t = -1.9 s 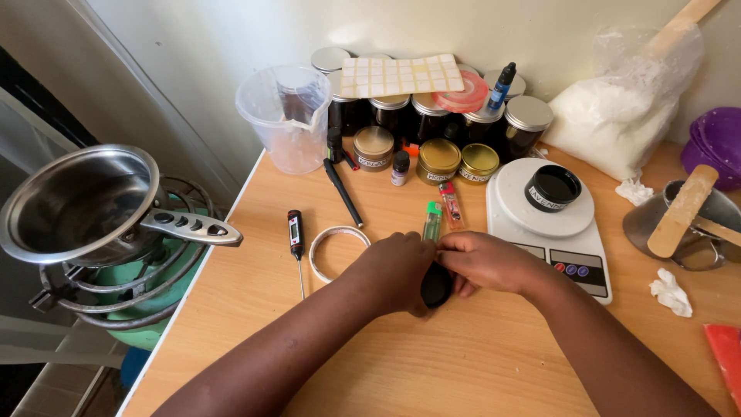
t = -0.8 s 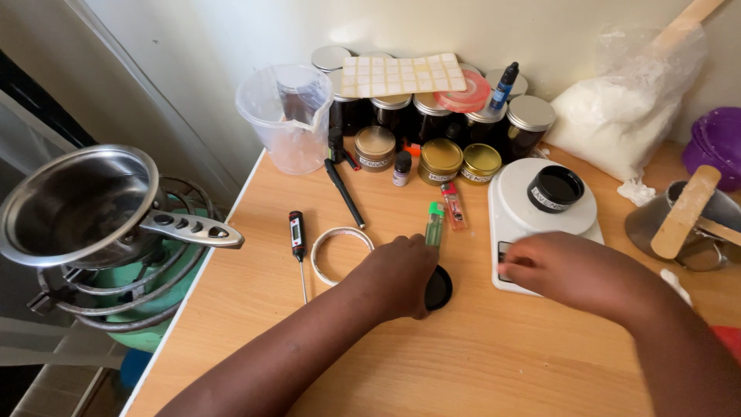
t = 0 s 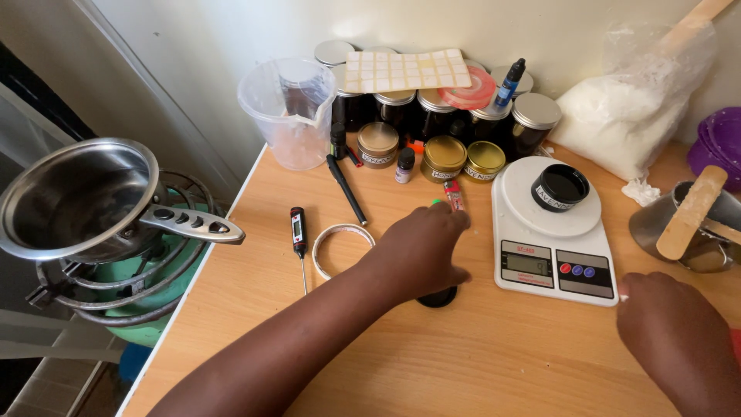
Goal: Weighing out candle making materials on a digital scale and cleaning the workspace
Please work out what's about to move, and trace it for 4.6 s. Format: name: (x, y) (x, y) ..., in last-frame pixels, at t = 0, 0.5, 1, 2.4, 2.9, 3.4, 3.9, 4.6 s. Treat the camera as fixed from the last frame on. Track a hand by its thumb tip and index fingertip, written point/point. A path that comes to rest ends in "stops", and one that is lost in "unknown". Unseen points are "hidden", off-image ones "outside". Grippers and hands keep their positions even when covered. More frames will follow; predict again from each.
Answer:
crumpled white tissue: (623, 232) (592, 201) (580, 197) (551, 209) (553, 211) (568, 218) (565, 217) (562, 215)
left hand: (467, 284)/(462, 230) (540, 217)/(571, 157) (547, 216)/(576, 159) (542, 202)/(570, 161) (543, 205)/(569, 152) (539, 205)/(568, 152) (540, 204)/(568, 148) (540, 197)/(567, 146)
right hand: (635, 300)/(633, 315) (604, 206)/(601, 197) (580, 211)/(592, 188) (563, 225)/(547, 205) (565, 230)/(549, 209) (585, 230)/(568, 213) (577, 228)/(564, 211) (571, 226)/(560, 206)

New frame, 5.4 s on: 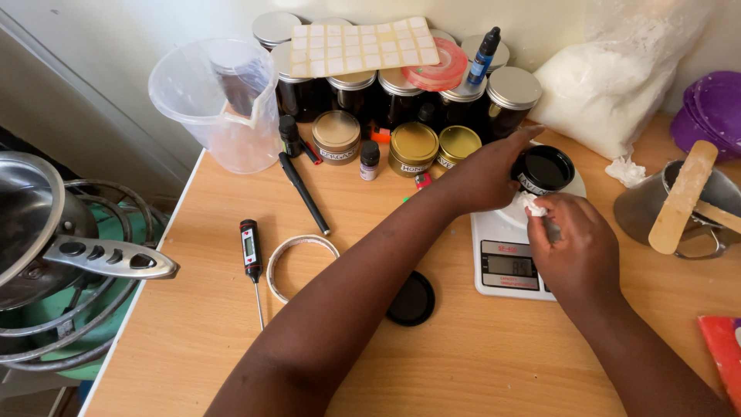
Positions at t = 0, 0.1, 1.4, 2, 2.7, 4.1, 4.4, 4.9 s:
black round jar lid: (411, 299) (411, 299) (411, 299) (411, 299) (411, 299) (404, 293) (408, 286) (456, 259)
black labelled jar: (543, 171) (543, 171) (542, 171) (541, 171) (550, 174) (548, 187) stops
crumpled white tissue: (531, 205) (530, 205) (542, 208) (525, 231) (515, 223) (383, 209) (379, 213) (444, 242)
left hand: (514, 183)/(545, 128) (514, 182)/(544, 128) (512, 180)/(543, 129) (514, 180)/(541, 129) (552, 168)/(542, 133) (386, 211)/(377, 223) (365, 219)/(376, 214) (430, 247)/(434, 239)
right hand: (537, 210)/(538, 205) (537, 213)/(535, 203) (551, 216)/(545, 205) (538, 228)/(529, 220) (536, 219)/(530, 209) (403, 325)/(409, 275) (406, 326)/(414, 266) (439, 300)/(470, 239)

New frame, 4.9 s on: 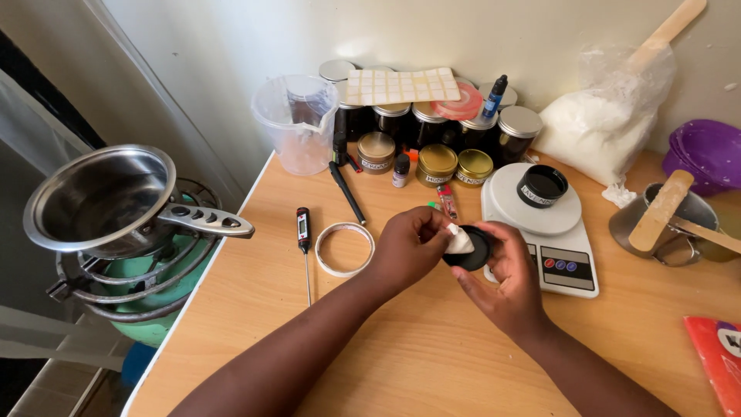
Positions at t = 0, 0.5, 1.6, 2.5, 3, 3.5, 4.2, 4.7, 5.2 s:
black round jar lid: (468, 248) (527, 227) (579, 189) (555, 180) stops
crumpled white tissue: (459, 240) (429, 246) (418, 257) stops
left hand: (447, 234)/(450, 228) (414, 238)/(415, 214) (518, 202)/(525, 171) (512, 194)/(525, 164) (513, 197)/(528, 165) stops
right hand: (452, 273)/(479, 225) (511, 240)/(546, 213) (561, 202)/(604, 160) (542, 196)/(549, 157) stops

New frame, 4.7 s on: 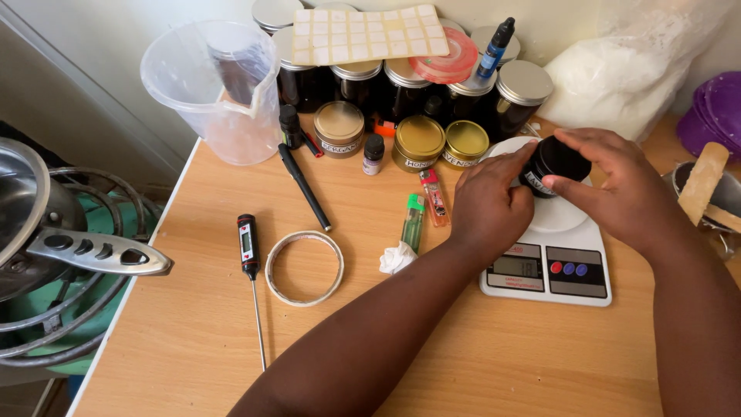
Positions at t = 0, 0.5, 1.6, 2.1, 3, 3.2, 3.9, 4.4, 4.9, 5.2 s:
black round jar lid: (565, 158) (563, 161) (562, 161) (561, 161) (537, 152) hidden hidden hidden hidden hidden
black labelled jar: (548, 173) (547, 175) (546, 176) (546, 175) (531, 179) (529, 180) hidden hidden hidden hidden
left hand: (518, 191)/(535, 141) (519, 190)/(537, 143) (517, 194)/(541, 145) (518, 194)/(539, 147) (510, 191)/(515, 152) (505, 189)/(507, 166) (506, 188)/(508, 170) (509, 190)/(509, 175) (541, 192)/(543, 159) (392, 166)/(398, 140)
right hand: (550, 184)/(556, 134) (547, 185)/(553, 134) (546, 186)/(551, 132) (547, 187)/(549, 134) (514, 136)/(523, 142) (517, 135)/(518, 133) (520, 138)/(515, 140) (527, 149)/(520, 140) (523, 153)/(520, 143) (516, 148)/(517, 147)

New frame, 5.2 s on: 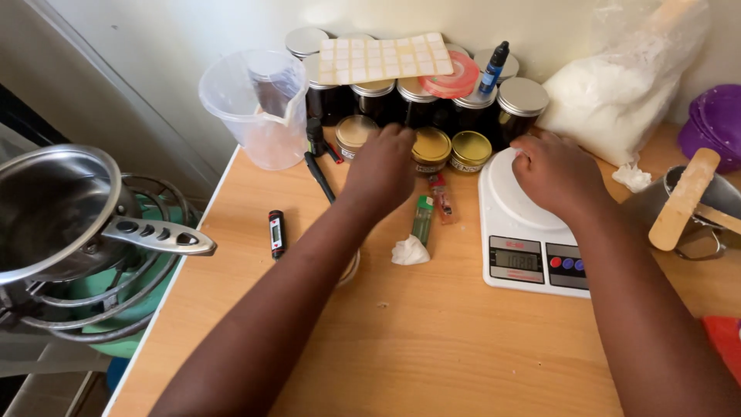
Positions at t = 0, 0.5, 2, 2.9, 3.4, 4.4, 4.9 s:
black round jar lid: hidden (533, 155) (553, 167) stops
black labelled jar: hidden (528, 176) (545, 178) stops
larger gold labelled tin: (431, 149) (431, 149) (417, 151) (392, 152) stops
smaller gold labelled tin: (470, 152) (470, 152) (470, 152) (460, 151) (445, 154) (434, 155) (434, 155)
left hand: (404, 172)/(409, 148) (360, 206)/(375, 200) (286, 138)/(281, 112) (292, 124)/(276, 98) (290, 115)/(273, 88) (331, 135)/(329, 76) (508, 247)/(497, 218)
right hand: (517, 155)/(519, 155) (518, 146)/(527, 138) (408, 164)/(426, 135) (456, 147)/(472, 128) (444, 161)/(457, 141) (503, 138)/(498, 132) (619, 178)/(601, 158)

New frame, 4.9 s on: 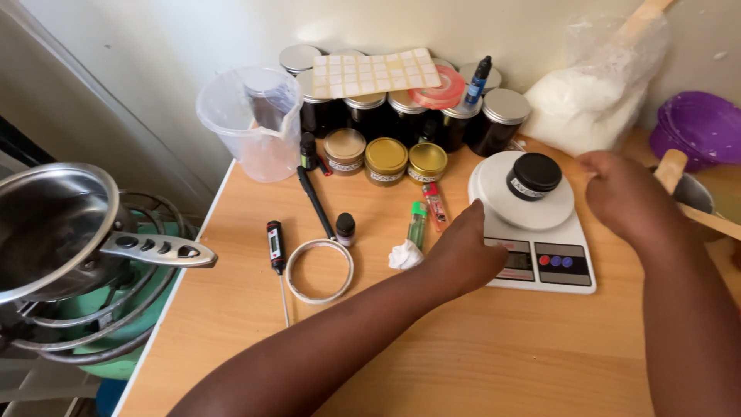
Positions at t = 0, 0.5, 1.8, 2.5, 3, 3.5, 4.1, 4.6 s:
black round jar lid: (537, 171) (537, 171) (576, 167) (573, 169) (572, 169) (572, 170) (567, 167) (514, 154)
black labelled jar: (533, 180) (533, 180) (567, 180) (564, 181) (562, 182) (561, 182) (557, 178) (505, 164)
white digital scale: (530, 222) (537, 222) (567, 223) stops
left hand: (500, 247)/(488, 220) (500, 243)/(473, 200) (537, 237)/(536, 205) (517, 256)/(490, 217) (503, 280)/(493, 230) (506, 281)/(506, 239) (500, 278)/(499, 234) (499, 272)/(499, 257)
right hand: (598, 178)/(581, 161) (586, 201)/(579, 205) (563, 165)/(583, 145) (556, 177)/(571, 162) (556, 180)/(577, 160) (550, 184)/(579, 148) (546, 188)/(562, 160) (497, 180)/(506, 139)

